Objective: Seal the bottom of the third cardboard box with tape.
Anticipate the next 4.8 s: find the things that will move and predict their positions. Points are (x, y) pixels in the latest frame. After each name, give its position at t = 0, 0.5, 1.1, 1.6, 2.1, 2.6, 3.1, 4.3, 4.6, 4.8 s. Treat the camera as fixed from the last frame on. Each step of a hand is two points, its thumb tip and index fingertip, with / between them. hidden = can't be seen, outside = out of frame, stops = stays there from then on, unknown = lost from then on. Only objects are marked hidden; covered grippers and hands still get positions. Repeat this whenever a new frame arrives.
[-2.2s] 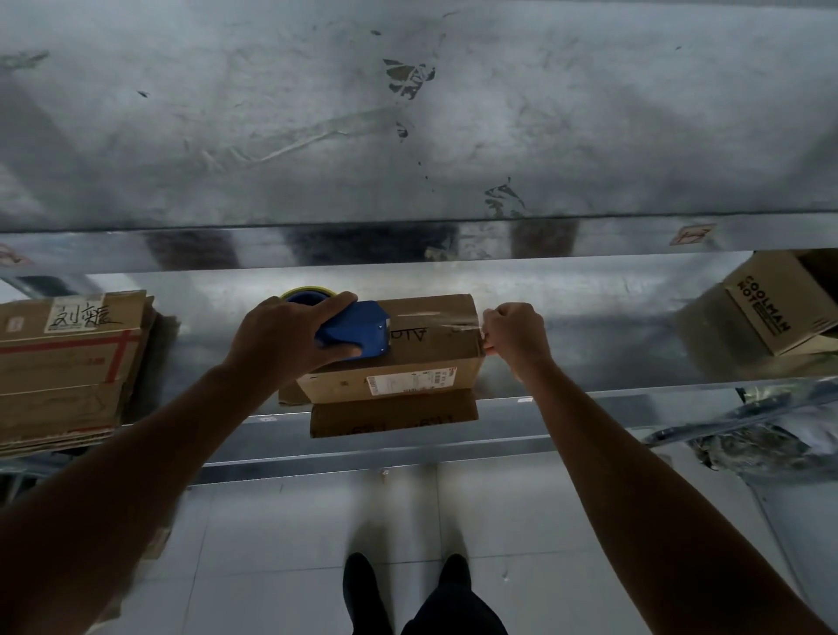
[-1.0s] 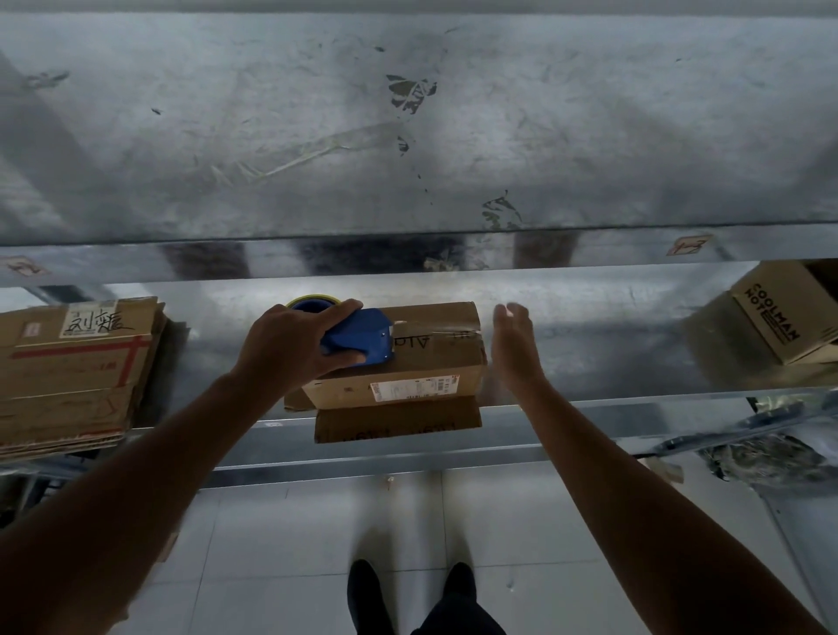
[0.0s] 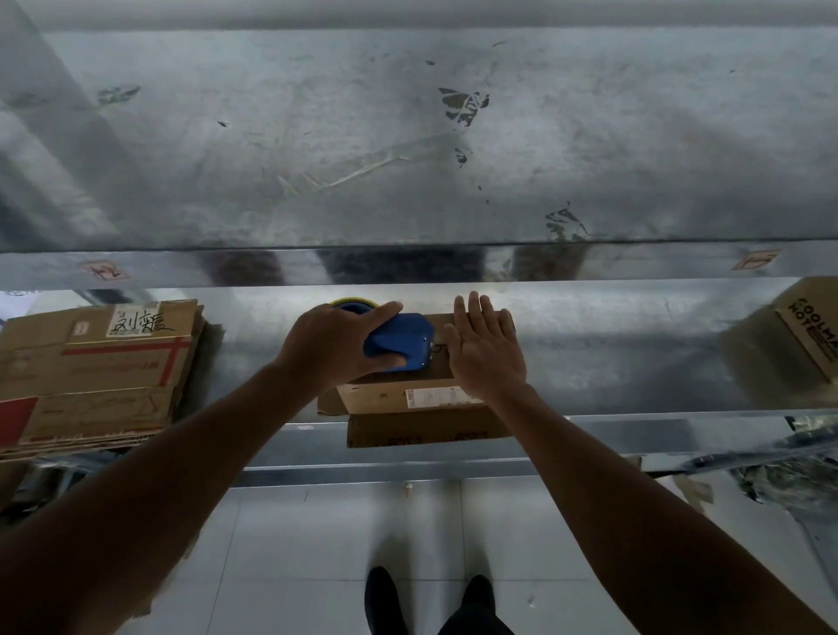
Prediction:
blue tape dispenser: (386, 338) (342, 324) (291, 327) (274, 337) (278, 343) (260, 346) (250, 355) (228, 367) (219, 361) (231, 364)
left hand: (399, 358)/(392, 299) (377, 317)/(354, 309) (325, 317)/(312, 313) (308, 325)/(297, 321) (308, 331)/(294, 327) (282, 333)/(288, 329) (280, 345)/(275, 338) (274, 361)/(231, 346) (257, 350)/(216, 342) (275, 355)/(235, 345)
right hand: (450, 328)/(461, 297) (449, 328)/(455, 295) (440, 332)/(447, 296) (432, 340)/(448, 295) (418, 336)/(397, 288) (376, 350)/(378, 308) (376, 350)/(378, 308) (366, 358)/(345, 320) (316, 392)/(329, 374) (319, 387)/(331, 373)

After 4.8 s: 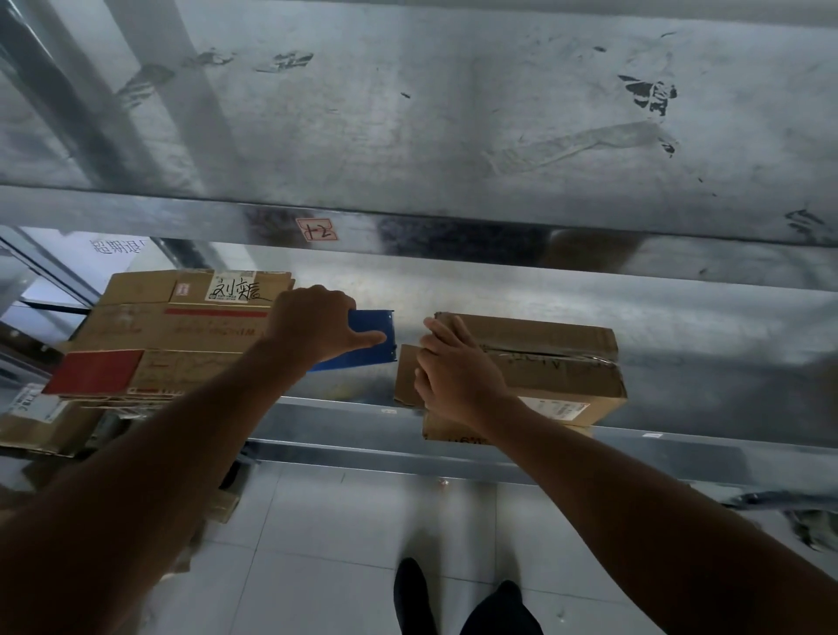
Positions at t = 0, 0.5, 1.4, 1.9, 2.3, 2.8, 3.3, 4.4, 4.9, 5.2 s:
small brown cardboard box: (521, 372) (521, 372) (507, 355) (502, 341) (515, 346) (531, 348) stops
blue tape dispenser: (342, 339) (358, 332) (371, 322) (357, 330) (368, 333) (414, 339) (465, 364) (428, 387) (407, 380) (410, 379)
left hand: (388, 334)/(342, 320) (396, 323)/(355, 309) (407, 310)/(370, 296) (390, 318)/(355, 308) (398, 325)/(371, 294) (447, 340)/(424, 295) (498, 366)/(465, 313) (473, 390)/(439, 338) (449, 378)/(419, 347) (450, 378)/(422, 349)
right hand: (419, 372)/(427, 359) (477, 372)/(513, 334) (481, 371)/(485, 325) (425, 372)/(466, 319) (491, 390)/(498, 324) (538, 397)/(523, 333) (550, 356)/(538, 341) (624, 381)/(620, 402) (577, 381)/(575, 390) (577, 385)/(578, 392)

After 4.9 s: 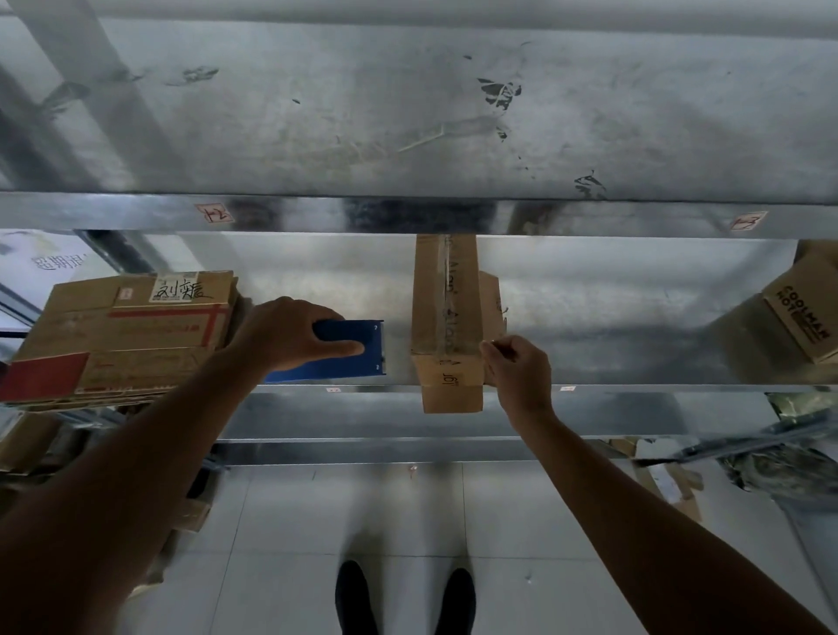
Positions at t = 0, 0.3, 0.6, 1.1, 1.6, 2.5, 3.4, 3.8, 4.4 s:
blue tape dispenser: (329, 350) (334, 349) (338, 343) (337, 345) (336, 339) (323, 344) (342, 351) (350, 347) (329, 327)
left hand: (359, 341)/(344, 323) (362, 342)/(348, 325) (368, 335)/(355, 318) (366, 337)/(353, 322) (367, 332)/(354, 314) (363, 336)/(318, 327) (370, 331)/(334, 329) (377, 326)/(343, 323) (358, 305)/(321, 309)
right hand: (484, 342)/(484, 351) (485, 346)/(488, 352) (490, 347)/(495, 352) (481, 354)/(479, 318) (427, 347)/(418, 316) (426, 351)/(424, 318) (434, 332)/(467, 297) (454, 336)/(468, 316) (403, 345)/(446, 286)

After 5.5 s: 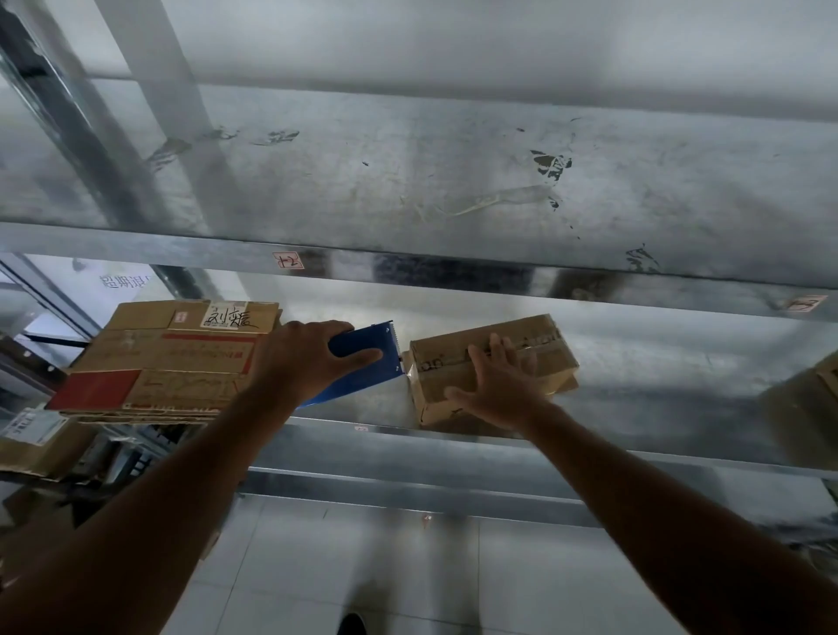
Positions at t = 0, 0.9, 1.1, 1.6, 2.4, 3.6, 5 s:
small brown cardboard box: (491, 371) (399, 357) (394, 356) (393, 347) stops
blue tape dispenser: (348, 363) (325, 363) (319, 361) (322, 363) (335, 365) (318, 371) (320, 366)
left hand: (379, 345)/(348, 333) (349, 350)/(335, 331) (339, 349)/(328, 330) (337, 355)/(338, 328) (340, 361)/(350, 320) (346, 371)/(340, 344) (350, 355)/(336, 337)
right hand: (446, 391)/(468, 347) (399, 393)/(413, 353) (398, 406)/(411, 354) (393, 405)/(407, 345) (390, 364)/(390, 348) (452, 376)/(449, 384) (439, 367)/(455, 339)

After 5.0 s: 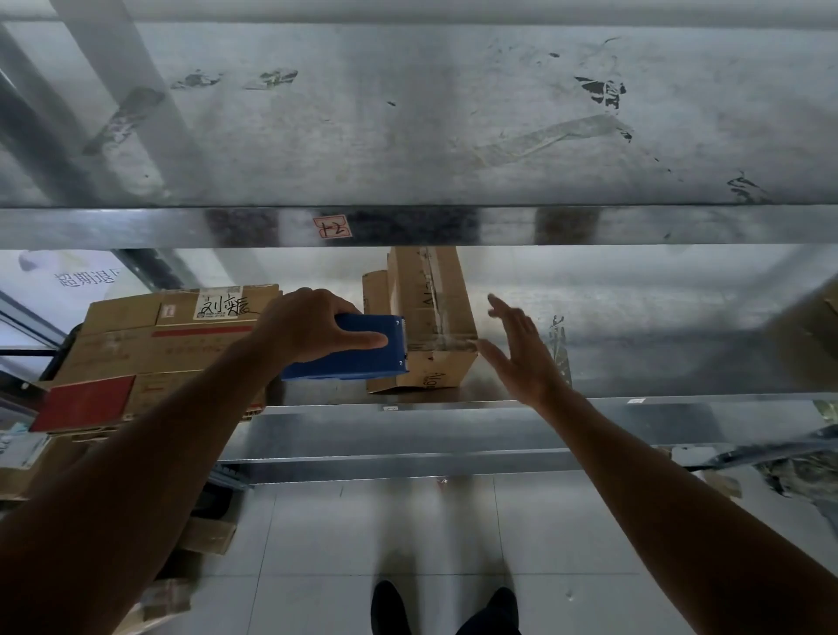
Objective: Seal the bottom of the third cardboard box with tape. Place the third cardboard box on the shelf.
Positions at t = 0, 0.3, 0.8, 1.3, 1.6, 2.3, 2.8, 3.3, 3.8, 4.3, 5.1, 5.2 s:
small brown cardboard box: (428, 318) (428, 318) (428, 318) (428, 318) (428, 318) (428, 318) (428, 318) (428, 318) (442, 324) (477, 334) stops
blue tape dispenser: (347, 348) (343, 347) (325, 354) (343, 346) (300, 345) (325, 345) (326, 344) (325, 353) stops
left hand: (384, 332)/(359, 314) (376, 329)/(355, 312) (358, 346)/(335, 326) (380, 345)/(333, 319) (358, 349)/(321, 321) (342, 338)/(321, 311) (340, 346)/(322, 317) (423, 310)/(407, 288) (420, 320)/(413, 307) (527, 342)/(468, 321) (437, 366)/(440, 334) (435, 362)/(450, 339)
right hand: (478, 335)/(486, 303) (417, 342)/(410, 310) (403, 353)/(400, 319) (402, 354)/(403, 316) (403, 352)/(403, 313) (389, 342)/(403, 307) (392, 343)/(407, 304) (465, 313)/(476, 296) (462, 319)/(449, 317) (509, 343)/(493, 318) (504, 379)/(506, 350) (509, 376)/(501, 353)

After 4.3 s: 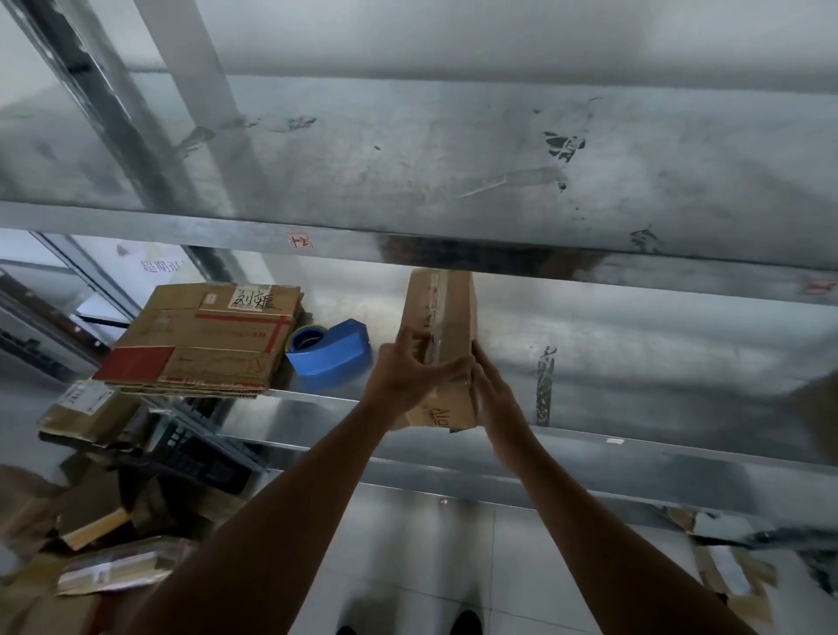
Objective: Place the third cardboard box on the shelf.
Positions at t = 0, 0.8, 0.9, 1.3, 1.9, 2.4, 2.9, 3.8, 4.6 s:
small brown cardboard box: (437, 346) (433, 340) (433, 339) (433, 347) (443, 354) (448, 356) (441, 354) (437, 356) (450, 372)
left hand: (474, 357)/(437, 335) (399, 369)/(406, 342) (398, 365)/(411, 346) (398, 363)/(416, 347) (444, 376)/(415, 355) (452, 379)/(414, 356) (401, 365)/(411, 375) (441, 415)/(393, 348) (404, 384)/(408, 384)
right hand: (467, 358)/(462, 335) (450, 388)/(465, 364) (452, 385)/(459, 366) (448, 389)/(453, 365) (442, 401)/(454, 359) (470, 398)/(462, 365) (469, 391)/(469, 361) (470, 410)/(475, 365) (481, 416)/(509, 391)

